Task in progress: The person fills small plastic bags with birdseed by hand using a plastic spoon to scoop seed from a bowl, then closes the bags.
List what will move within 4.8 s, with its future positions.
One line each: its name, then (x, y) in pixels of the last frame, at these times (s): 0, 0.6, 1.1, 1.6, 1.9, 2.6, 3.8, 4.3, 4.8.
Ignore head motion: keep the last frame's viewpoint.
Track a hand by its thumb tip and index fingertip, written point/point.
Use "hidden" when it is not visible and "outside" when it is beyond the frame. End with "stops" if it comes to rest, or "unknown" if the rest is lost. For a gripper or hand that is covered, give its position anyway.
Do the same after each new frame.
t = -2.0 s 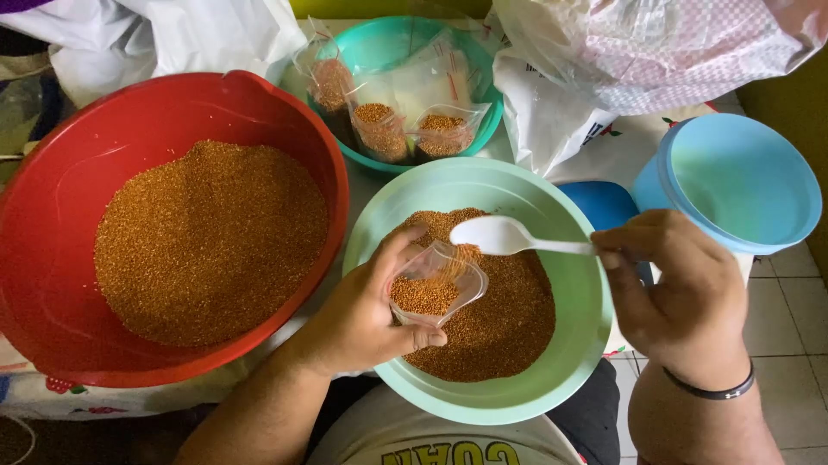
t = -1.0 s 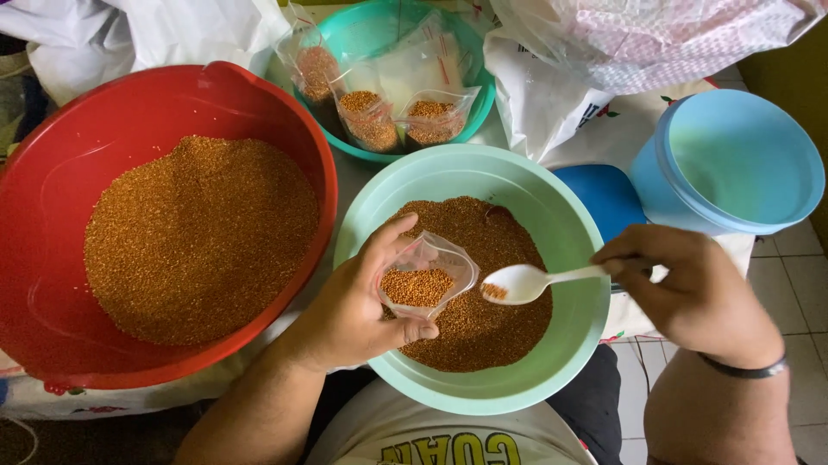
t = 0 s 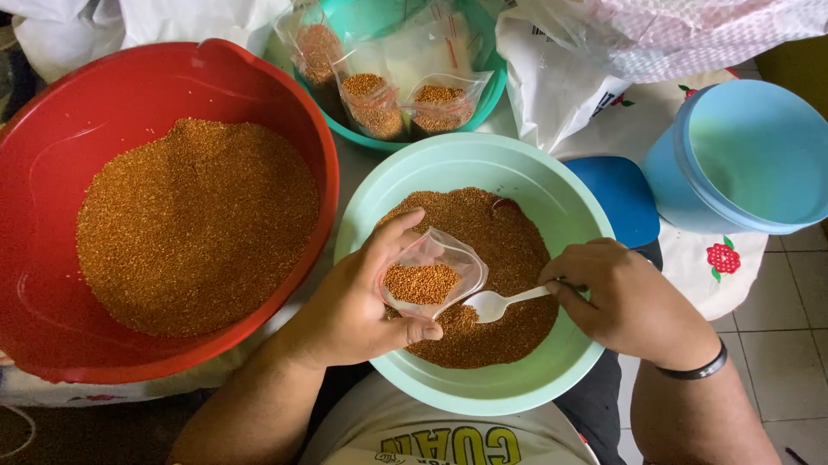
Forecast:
white plastic spoon: (506, 301) (535, 254) (524, 285) (521, 318) (531, 262) (523, 307) (505, 211) (485, 248) (488, 255)
small clear zip bag of birdseed: (430, 276) (425, 280) (429, 278) (428, 280) (424, 283) (429, 279) (432, 290) (441, 297) (445, 311)
left hand: (438, 337)/(417, 214) (441, 338)/(416, 219) (437, 338)/(415, 215) (439, 341)/(414, 215) (441, 338)/(415, 218) (442, 338)/(417, 215) (435, 357)/(422, 222) (443, 272)/(454, 215) (436, 261)/(457, 246)
right hand: (549, 284)/(539, 285) (619, 249)/(611, 245) (573, 275)/(564, 275) (567, 291)/(557, 296) (617, 251)/(610, 250) (563, 286)/(554, 292) (569, 210)/(559, 211) (539, 233)/(530, 228) (531, 242)/(527, 234)

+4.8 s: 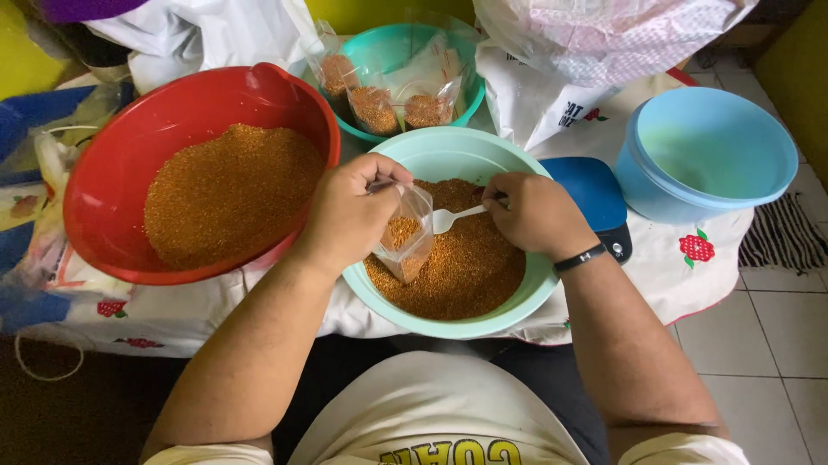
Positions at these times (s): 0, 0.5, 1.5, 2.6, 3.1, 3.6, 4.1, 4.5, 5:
white plastic spoon: (455, 216) (454, 218) (454, 205) (459, 165) (479, 208) (486, 227) (482, 168) (484, 165) (472, 246)
small clear zip bag of birdseed: (404, 235) (403, 250) (392, 237) (371, 211) (377, 212) (394, 213) (388, 216) stops
left hand: (397, 193)/(413, 181) (418, 266)/(411, 228) (379, 244)/(327, 153) (387, 249)/(353, 161) (393, 251)/(375, 194) (412, 232)/(397, 227) (406, 263)/(365, 163) stops
right hand: (490, 203)/(489, 199) (489, 204)/(485, 200) (492, 194)/(489, 190) (523, 147)/(518, 151) (523, 204)/(518, 201) (528, 215)/(525, 225) (546, 150)/(541, 154) (551, 156)/(544, 161) (513, 234)/(507, 240)

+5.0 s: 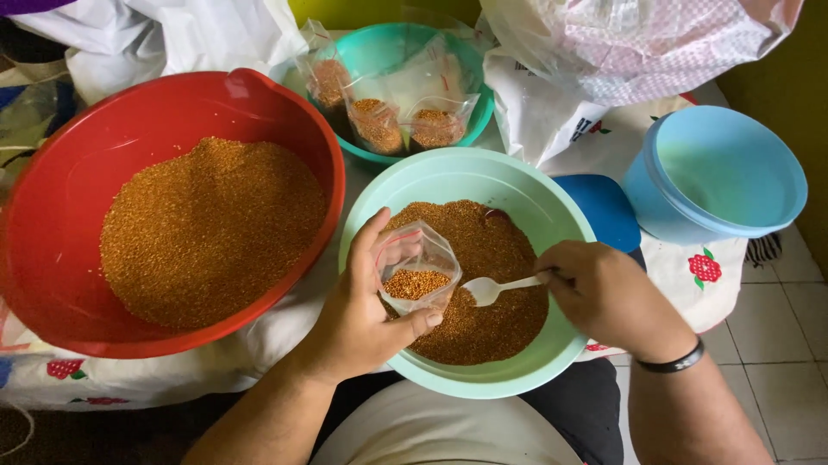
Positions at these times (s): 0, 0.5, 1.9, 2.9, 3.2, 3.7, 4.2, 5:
white plastic spoon: (499, 287) (515, 218) (505, 225) (531, 288) (530, 233) (519, 255) (501, 301) (531, 215)
right hand: (546, 275)/(537, 280) (591, 201)/(583, 206) (596, 213)/(582, 209) (587, 268)/(574, 278) (604, 217)/(595, 225) (594, 255)/(575, 248) (546, 283)/(537, 288) (620, 221)/(599, 221)

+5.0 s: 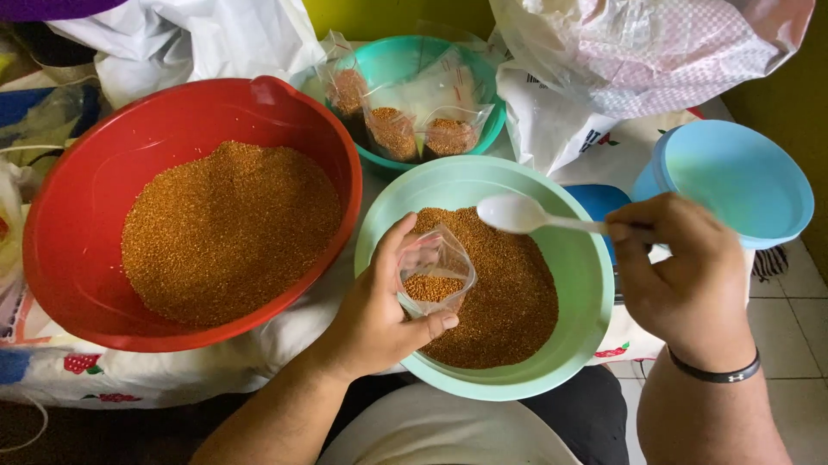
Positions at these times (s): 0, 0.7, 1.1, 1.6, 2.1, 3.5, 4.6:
white plastic spoon: (545, 220) (533, 285) (510, 229) (511, 305) (541, 283) (547, 245) (522, 289)
right hand: (632, 226)/(612, 226) (593, 272)/(579, 282) (590, 221)/(586, 221) (547, 287)/(543, 293) (596, 265)/(587, 276) (626, 237)/(605, 241) (567, 267)/(559, 277)

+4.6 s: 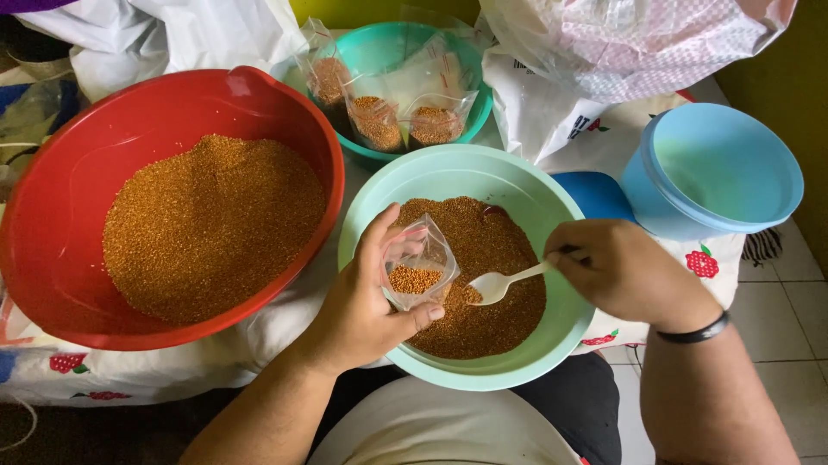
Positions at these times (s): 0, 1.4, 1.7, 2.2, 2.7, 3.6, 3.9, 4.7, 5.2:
white plastic spoon: (508, 279) (522, 262) (522, 217) (495, 264) (524, 251) (486, 288) (512, 273) (513, 245) (511, 275)
right hand: (553, 255)/(545, 266) (577, 247)/(571, 255) (610, 204)/(603, 204) (536, 258)/(530, 256) (583, 240)/(572, 251) (530, 273)/(520, 280) (562, 257)/(554, 266) (572, 238)/(561, 235) (559, 257)/(551, 268)

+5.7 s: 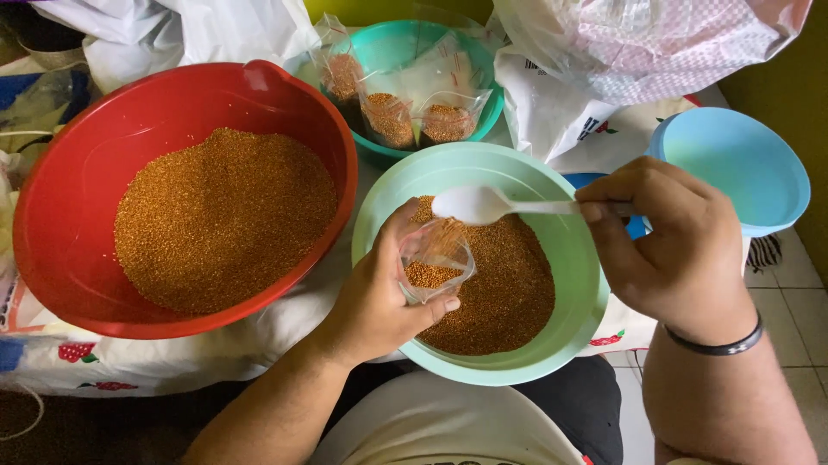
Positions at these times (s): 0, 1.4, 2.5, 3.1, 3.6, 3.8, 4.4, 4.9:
white plastic spoon: (510, 207) (540, 199) (497, 260) stops
small clear zip bag of birdseed: (433, 262) (432, 263) (462, 246) (456, 294) (457, 320) (440, 311) (439, 286) (472, 288)
left hand: (453, 304)/(416, 202) (452, 312)/(409, 204) (443, 188)/(446, 191) (449, 240)/(446, 218) (437, 352)/(451, 307) (402, 363)/(388, 297) (415, 246)/(421, 244) (466, 287)/(463, 291)
right hand: (592, 200)/(588, 201) (617, 205)/(608, 207) (536, 252)/(533, 251) (538, 257)/(535, 250) stops

